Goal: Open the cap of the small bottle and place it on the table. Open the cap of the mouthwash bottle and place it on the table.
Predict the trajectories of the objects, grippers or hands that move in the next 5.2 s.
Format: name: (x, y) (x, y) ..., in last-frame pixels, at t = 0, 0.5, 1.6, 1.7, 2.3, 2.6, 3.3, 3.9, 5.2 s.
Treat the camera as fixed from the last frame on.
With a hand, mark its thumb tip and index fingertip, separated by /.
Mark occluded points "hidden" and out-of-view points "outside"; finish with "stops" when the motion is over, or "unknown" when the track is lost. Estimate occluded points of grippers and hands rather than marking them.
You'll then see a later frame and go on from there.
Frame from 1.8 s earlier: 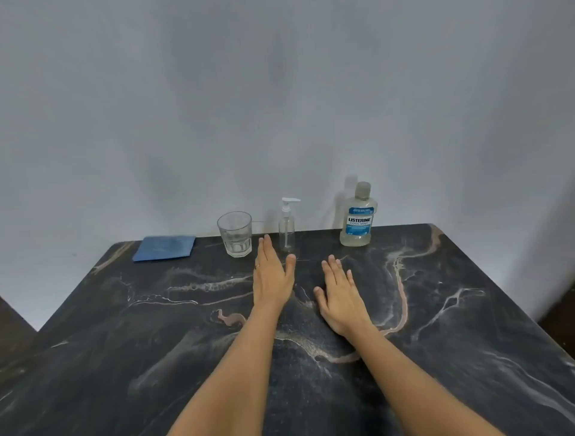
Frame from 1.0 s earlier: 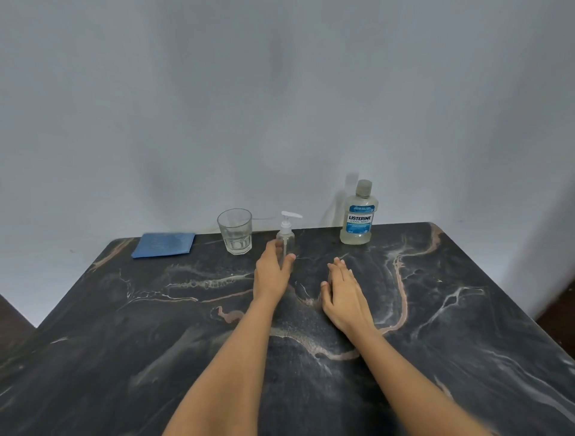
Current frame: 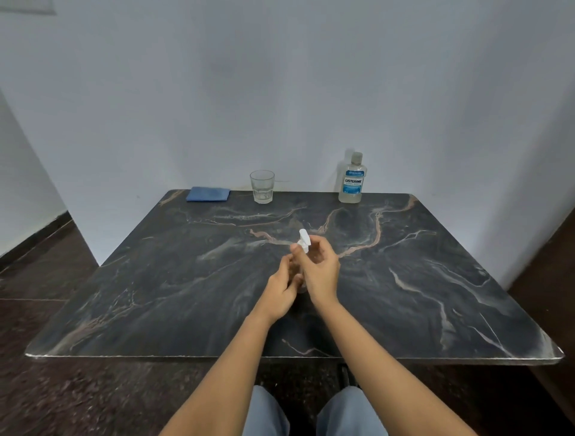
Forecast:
white pump nozzle with tube: (303, 244) (301, 245) (305, 220) (316, 200) (333, 265) (334, 264) (338, 267) stops
Listerine mouthwash bottle: (352, 183) (352, 183) (352, 183) (352, 183) (352, 183) (352, 183) (352, 183) (352, 183) (375, 249)
translucent white mouthwash cap: (357, 158) (357, 158) (357, 158) (357, 158) (357, 158) (357, 158) (357, 158) (357, 158) (384, 215)
left hand: (300, 276)/(300, 257) (301, 279)/(297, 260) (304, 276)/(299, 262) (304, 276)/(299, 261) (303, 277)/(292, 253) (308, 285)/(281, 250) (340, 255)/(337, 247) (337, 254)/(333, 243) (353, 261)/(342, 250)
right hand: (292, 247)/(301, 240) (297, 249)/(302, 246) (303, 226)/(301, 217) (317, 202)/(316, 195) (326, 270)/(339, 268) (322, 264)/(339, 264) (360, 227)/(374, 225) (349, 199)/(368, 185) (372, 262)/(375, 243)

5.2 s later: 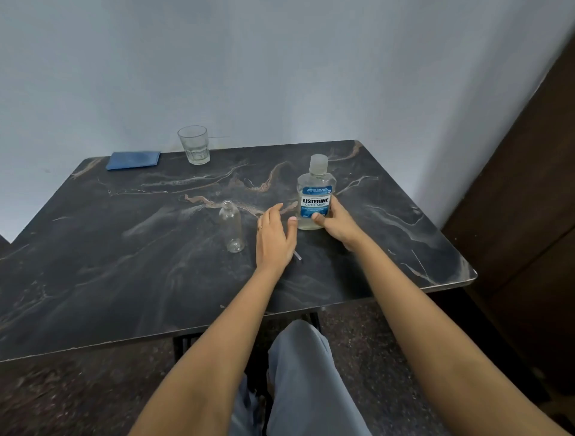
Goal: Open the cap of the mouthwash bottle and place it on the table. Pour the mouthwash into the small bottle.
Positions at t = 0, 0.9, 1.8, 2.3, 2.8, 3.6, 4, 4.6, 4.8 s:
Listerine mouthwash bottle: (314, 201) (317, 213) (319, 213) (317, 212) (319, 213) (318, 211) (318, 211) (301, 211) (285, 214)
translucent white mouthwash cap: (318, 165) hidden hidden hidden (328, 165) (353, 226) stops
left hand: (292, 217)/(281, 207) (332, 209)/(317, 192) (335, 210)/(324, 204) (332, 221)/(328, 209) (335, 219)/(326, 207) (310, 236)/(279, 210) (252, 234)/(213, 216) (248, 242)/(234, 222) (250, 241)/(234, 221)
right hand: (313, 216)/(315, 195) (297, 160)/(330, 178) (304, 157)/(327, 174) (316, 177)/(315, 174) (328, 178)/(314, 177) (346, 233)/(360, 227) (343, 221)/(360, 200) (300, 221)/(306, 198) (290, 227)/(286, 204)

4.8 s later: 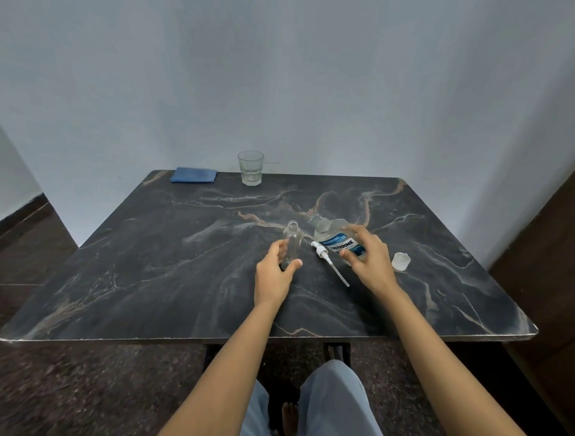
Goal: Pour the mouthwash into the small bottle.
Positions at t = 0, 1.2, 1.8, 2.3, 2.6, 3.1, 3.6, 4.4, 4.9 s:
Listerine mouthwash bottle: (340, 240) (338, 229) (338, 227) stops
right hand: (341, 253)/(342, 230) (347, 238)/(342, 215) (347, 234)/(342, 208) (348, 233)/(342, 207) (348, 232)/(342, 206) (350, 232)/(343, 207) stops

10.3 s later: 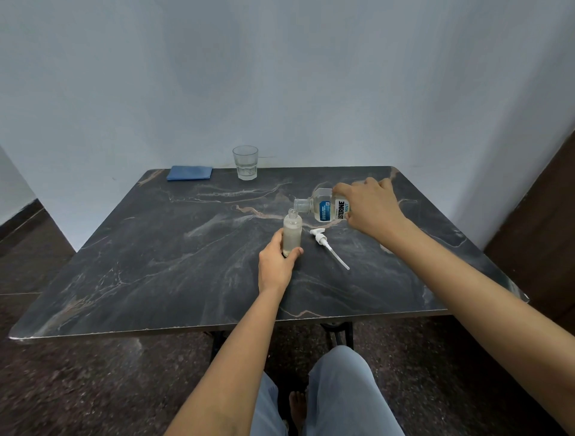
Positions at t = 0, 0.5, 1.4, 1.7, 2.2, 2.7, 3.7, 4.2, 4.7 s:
Listerine mouthwash bottle: (334, 205) (334, 205) (334, 204) (334, 204) (335, 210) (335, 206) (335, 204) (335, 204) (343, 217)
right hand: (349, 209)/(335, 188) (349, 208)/(335, 187) (349, 207)/(335, 186) (349, 208)/(334, 187) (349, 213)/(338, 193) (349, 210)/(336, 188) (351, 205)/(335, 186) (350, 206)/(335, 186) (344, 227)/(345, 206)

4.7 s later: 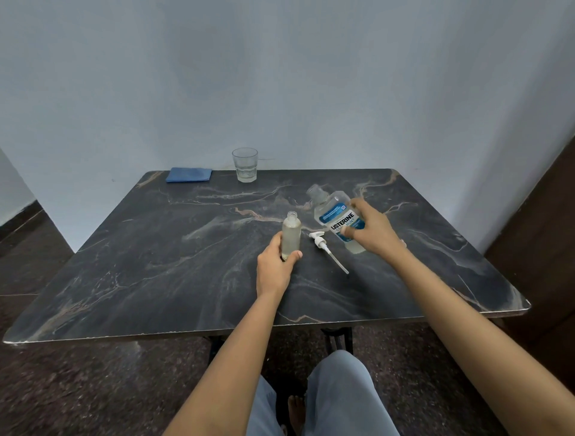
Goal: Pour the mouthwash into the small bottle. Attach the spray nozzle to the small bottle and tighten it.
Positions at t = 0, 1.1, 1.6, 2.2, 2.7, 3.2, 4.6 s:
white pump nozzle with tube: (320, 242) (320, 242) (315, 227) (306, 167) (295, 192) (291, 210) (292, 213)
Listerine mouthwash bottle: (342, 220) (361, 222) stops
right hand: (343, 231)/(345, 209) (342, 257)/(350, 237) (319, 226)/(315, 221) (304, 173)/(315, 164) (293, 199)/(301, 189) (298, 210)/(305, 195) (292, 225)/(304, 197)

